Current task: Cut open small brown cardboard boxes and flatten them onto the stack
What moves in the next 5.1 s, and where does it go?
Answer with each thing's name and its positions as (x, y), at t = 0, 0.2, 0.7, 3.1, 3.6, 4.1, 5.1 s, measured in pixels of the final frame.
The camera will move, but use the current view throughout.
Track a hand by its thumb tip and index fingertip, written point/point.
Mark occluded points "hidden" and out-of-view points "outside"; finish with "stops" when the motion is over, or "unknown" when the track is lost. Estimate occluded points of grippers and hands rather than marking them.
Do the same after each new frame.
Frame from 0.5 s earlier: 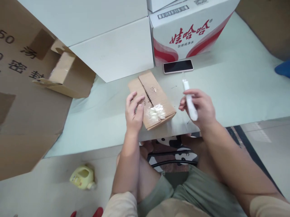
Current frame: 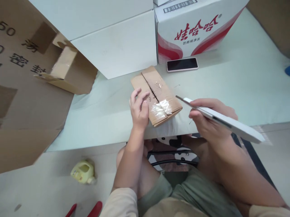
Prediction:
small brown cardboard box: (156, 96) (156, 97) (157, 95) (155, 92) (157, 103) (149, 104) outside
white utility knife: (220, 119) (194, 125) (177, 131) (183, 99) stops
left hand: (146, 101)/(149, 94) (146, 100)/(149, 94) (146, 100)/(150, 94) (131, 105)/(133, 108) unknown
right hand: (186, 112)/(186, 108) (174, 116)/(172, 114) (167, 117)/(161, 117) (183, 98)/(185, 98) (194, 96)/(190, 98) (205, 89)/(195, 96) outside

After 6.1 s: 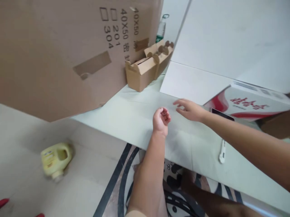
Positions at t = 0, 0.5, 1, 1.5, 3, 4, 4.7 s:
white utility knife: (222, 151) (222, 151) (222, 151) (222, 151) (222, 151) (273, 165) (249, 167)
small brown cardboard box: (141, 73) (141, 75) (176, 129) (198, 131) (203, 122) (208, 124) (210, 126)
left hand: (162, 109)/(164, 111) (146, 105)/(147, 107) (152, 103)/(153, 101) (186, 108)/(182, 113) (201, 119)/(194, 114) (218, 132)/(211, 127) (221, 141)/(216, 130)
right hand: (176, 110)/(172, 107) (134, 81)/(132, 79) (203, 146)/(211, 148) (225, 149)/(233, 139) (227, 156)/(223, 144) (263, 153)/(255, 150) (244, 154)/(244, 153)

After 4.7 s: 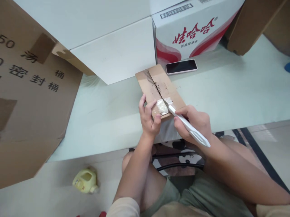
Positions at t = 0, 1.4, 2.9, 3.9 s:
white utility knife: (188, 125) (178, 130) hidden hidden
small brown cardboard box: (159, 95) (160, 94) (158, 89) (165, 89)
left hand: (158, 114)/(156, 101) (158, 114)/(157, 102) (138, 105)/(131, 101) unknown
right hand: (175, 118)/(175, 117) (168, 113)/(166, 115) (172, 115)/(171, 98) (192, 92)/(188, 97)

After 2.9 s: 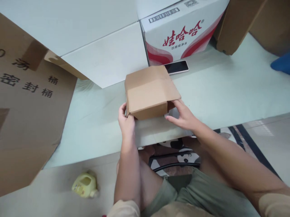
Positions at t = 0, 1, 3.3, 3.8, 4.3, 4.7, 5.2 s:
small brown cardboard box: (150, 92) (154, 92) (176, 144) (168, 142) (147, 104) (233, 41) outside
right hand: (165, 116)/(163, 100) (182, 94)/(179, 98) (182, 106)/(186, 104) (196, 93)/(192, 107) (185, 104)/(177, 101) (276, 88)/(273, 89) outside

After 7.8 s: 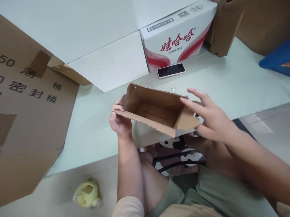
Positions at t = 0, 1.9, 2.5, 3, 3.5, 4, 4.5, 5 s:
white utility knife: (174, 90) (174, 90) (175, 87) (177, 86) (165, 111) (159, 122) (163, 121) (167, 119)
small brown cardboard box: (156, 112) (141, 90) (146, 105) (148, 101) stops
right hand: (195, 118)/(178, 99) (166, 122)/(154, 108) (167, 101)/(165, 95) (180, 96)/(177, 91) (174, 118)/(166, 114) (163, 131)/(162, 135) (167, 130)/(166, 137) (170, 127)/(172, 134)

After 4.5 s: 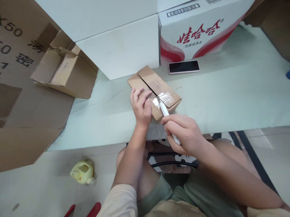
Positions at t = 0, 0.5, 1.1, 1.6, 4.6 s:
white utility knife: (168, 119) (173, 119) (210, 101) (173, 95) hidden
small brown cardboard box: (154, 93) (155, 93) (146, 92) (138, 91) (146, 89)
left hand: (146, 99)/(151, 93) (146, 99)/(152, 93) (137, 99)/(140, 92) (130, 97)/(124, 95) (118, 96)/(127, 100)
right hand: (170, 130)/(168, 136) (174, 127)/(175, 135) (200, 109)/(204, 113) (169, 114)/(167, 104) (197, 100)/(182, 98)

